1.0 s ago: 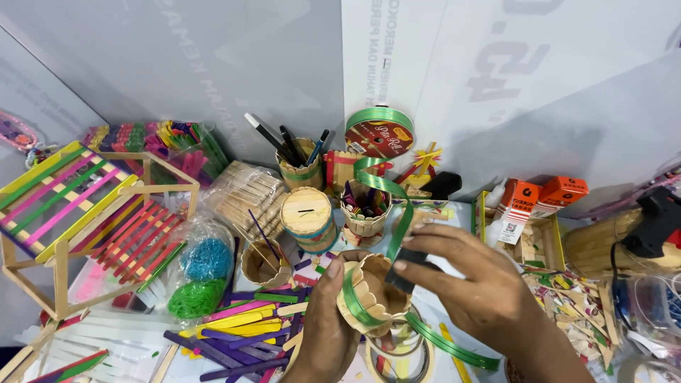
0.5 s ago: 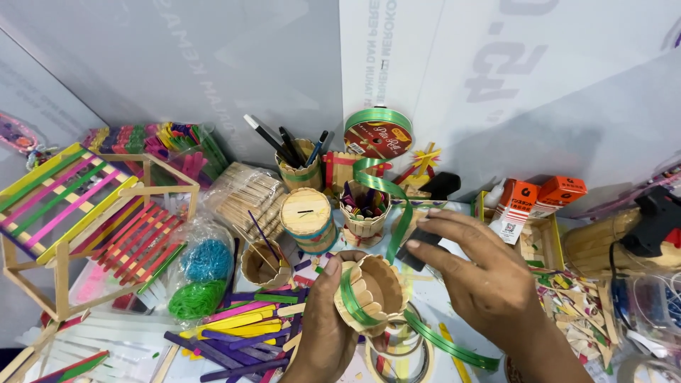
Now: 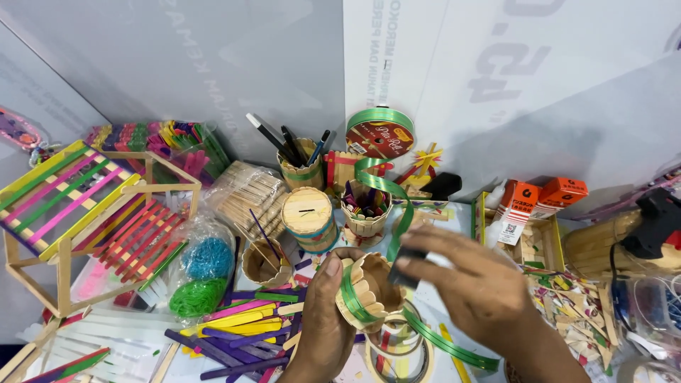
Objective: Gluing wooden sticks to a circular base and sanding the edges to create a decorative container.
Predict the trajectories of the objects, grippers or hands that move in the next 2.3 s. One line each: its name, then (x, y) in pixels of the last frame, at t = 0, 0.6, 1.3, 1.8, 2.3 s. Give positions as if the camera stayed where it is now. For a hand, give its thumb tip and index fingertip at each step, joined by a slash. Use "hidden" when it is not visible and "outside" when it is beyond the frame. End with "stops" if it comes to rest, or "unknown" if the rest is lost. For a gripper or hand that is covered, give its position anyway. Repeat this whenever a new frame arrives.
dark sandpaper piece: (408, 267) (404, 270) (425, 253) (411, 267) (400, 272)
right hand: (424, 267)/(402, 261) (419, 271)/(399, 263) (448, 254)/(420, 246) (419, 269)/(399, 259) (415, 278)/(386, 260)

